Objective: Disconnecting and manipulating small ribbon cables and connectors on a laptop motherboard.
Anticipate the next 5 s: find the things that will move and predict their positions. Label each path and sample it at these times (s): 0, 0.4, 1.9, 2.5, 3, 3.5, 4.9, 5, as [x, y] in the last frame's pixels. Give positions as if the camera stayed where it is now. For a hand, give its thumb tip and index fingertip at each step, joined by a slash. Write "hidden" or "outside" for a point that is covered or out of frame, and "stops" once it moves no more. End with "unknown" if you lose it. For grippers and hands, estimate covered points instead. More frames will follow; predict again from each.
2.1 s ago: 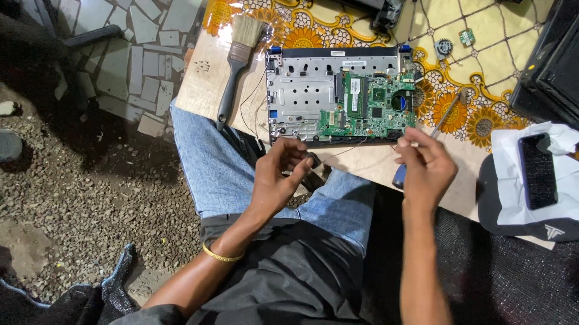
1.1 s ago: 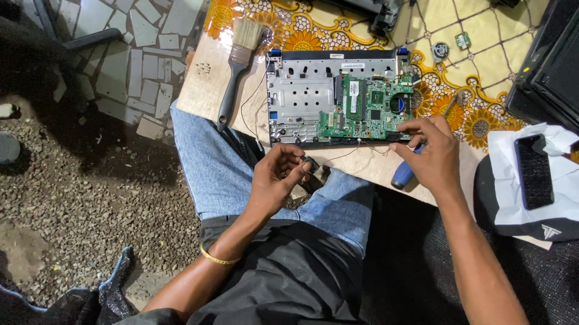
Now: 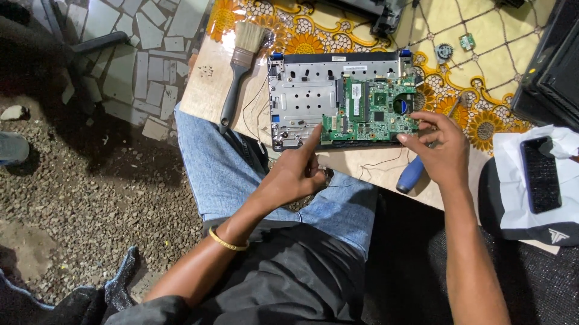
left hand: [320, 178]/[318, 125] [323, 182]/[323, 134] [315, 188]/[334, 141] [324, 186]/[330, 135] [320, 182]/[334, 141] [339, 182]/[361, 146] [307, 163]/[309, 147] [308, 159]/[311, 143]
right hand: [400, 138]/[414, 115] [401, 132]/[416, 114] [402, 126]/[419, 109] [421, 128]/[428, 111] [401, 141]/[405, 126] [403, 141]/[403, 129] [349, 138]/[351, 124] [338, 146]/[342, 133]

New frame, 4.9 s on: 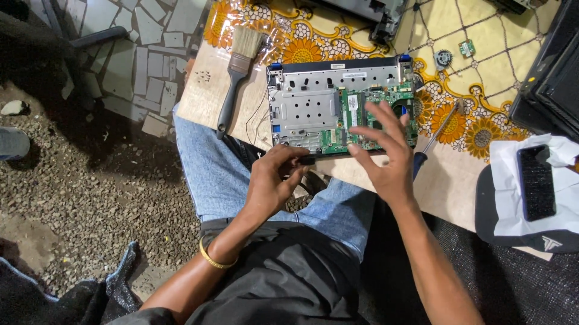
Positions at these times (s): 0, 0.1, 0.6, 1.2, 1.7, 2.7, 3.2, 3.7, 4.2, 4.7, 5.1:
small black speaker module with thin wires: [306, 160] [308, 156] [313, 151] stops
left hand: [307, 168]/[309, 152] [308, 164]/[311, 149] [309, 155]/[310, 146] [307, 154]/[306, 144] [306, 155]/[306, 145] [307, 157]/[306, 147] [307, 157]/[306, 145] [350, 161]/[354, 147] [351, 156]/[349, 155] [348, 160]/[350, 155] [349, 165]/[354, 156]
right hand: [348, 145]/[351, 130] [338, 152]/[342, 139] [341, 142]/[340, 132] [366, 139]/[371, 135] [370, 148]/[374, 148] [353, 145]/[356, 147] [359, 143]/[359, 145] [355, 151]/[359, 149] [360, 154]/[362, 148] [359, 151]/[361, 150] [358, 148]/[360, 149]

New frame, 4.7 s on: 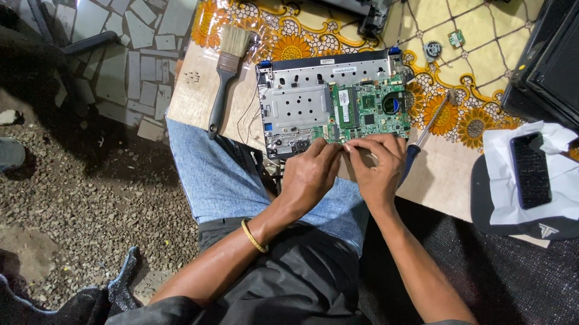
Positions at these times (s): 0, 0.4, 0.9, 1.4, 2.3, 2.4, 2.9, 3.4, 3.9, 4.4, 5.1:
left hand: [338, 153]/[340, 148] [339, 158]/[344, 149] [333, 161]/[342, 143] [335, 165]/[342, 141] [334, 164]/[343, 135] [334, 164]/[344, 137] [336, 161]/[345, 137] stops

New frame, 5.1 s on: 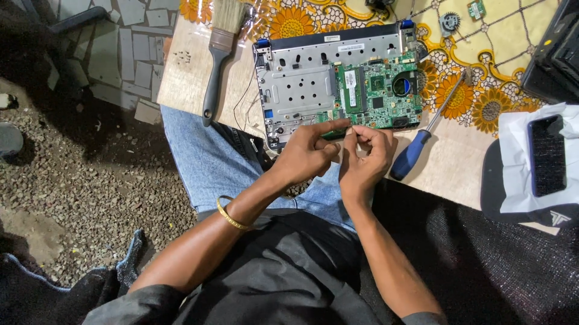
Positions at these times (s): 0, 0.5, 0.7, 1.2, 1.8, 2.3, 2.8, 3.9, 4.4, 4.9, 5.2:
small black speaker module with thin wires: hidden hidden hidden [304, 136] [306, 133] [304, 132] [300, 131] [289, 131] [303, 129] stops
left hand: [333, 148]/[346, 123] [336, 143]/[346, 112] [317, 138]/[326, 114] [300, 140]/[301, 126] [296, 135]/[304, 127] [293, 142]/[300, 128] [278, 136]/[294, 124] [272, 137]/[281, 123] stops
right hand: [350, 130]/[352, 130] [349, 131]/[352, 128] [360, 136]/[363, 127] [336, 123]/[339, 116] [319, 128]/[322, 123] [314, 129]/[315, 130] [313, 128]/[312, 119] [297, 127]/[302, 125] [303, 132]/[303, 122] stops

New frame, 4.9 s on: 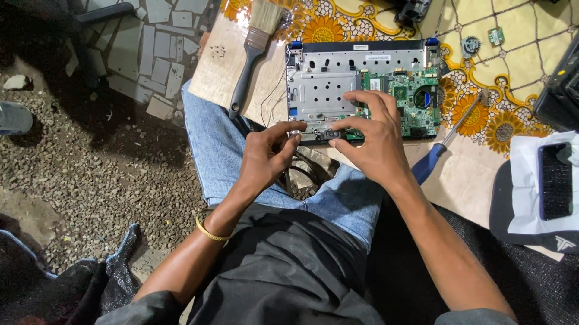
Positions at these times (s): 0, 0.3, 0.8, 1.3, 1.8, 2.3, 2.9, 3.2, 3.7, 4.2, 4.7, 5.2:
small black speaker module with thin wires: [332, 135] [329, 133] [328, 134] [330, 132] [329, 130] [332, 137] [331, 140] [326, 139] [336, 150] [330, 143] [334, 141] [335, 140]
left hand: [296, 138]/[307, 126] [296, 137]/[307, 126] [298, 136]/[309, 124] [298, 136]/[310, 124] [312, 141]/[320, 137] [319, 142]/[329, 137] [314, 138]/[329, 140] [323, 147]/[329, 131] [332, 157]/[341, 149] [333, 152]/[336, 132] [326, 141]/[335, 139] [330, 133]/[332, 131]
right hand: [334, 141]/[333, 130] [331, 139]/[330, 128] [331, 141]/[330, 129] [331, 138]/[328, 126] [333, 136]/[329, 121] [345, 146]/[347, 133] [333, 143]/[340, 137] [333, 145]/[341, 140] [349, 152]/[357, 138] [338, 158]/[338, 149] [354, 155]/[355, 147] [348, 146]/[350, 138]

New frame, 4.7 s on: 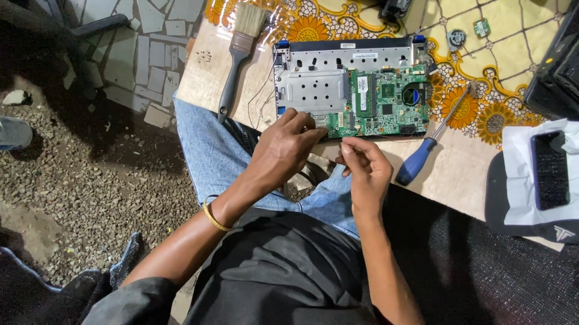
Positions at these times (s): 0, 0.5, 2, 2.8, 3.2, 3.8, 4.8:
right hand: [345, 149]/[346, 141] [338, 140]/[340, 132] [330, 131]/[330, 124] [335, 130]/[332, 122] [334, 132]/[331, 123] [331, 137]/[328, 126] [334, 151]/[335, 140]

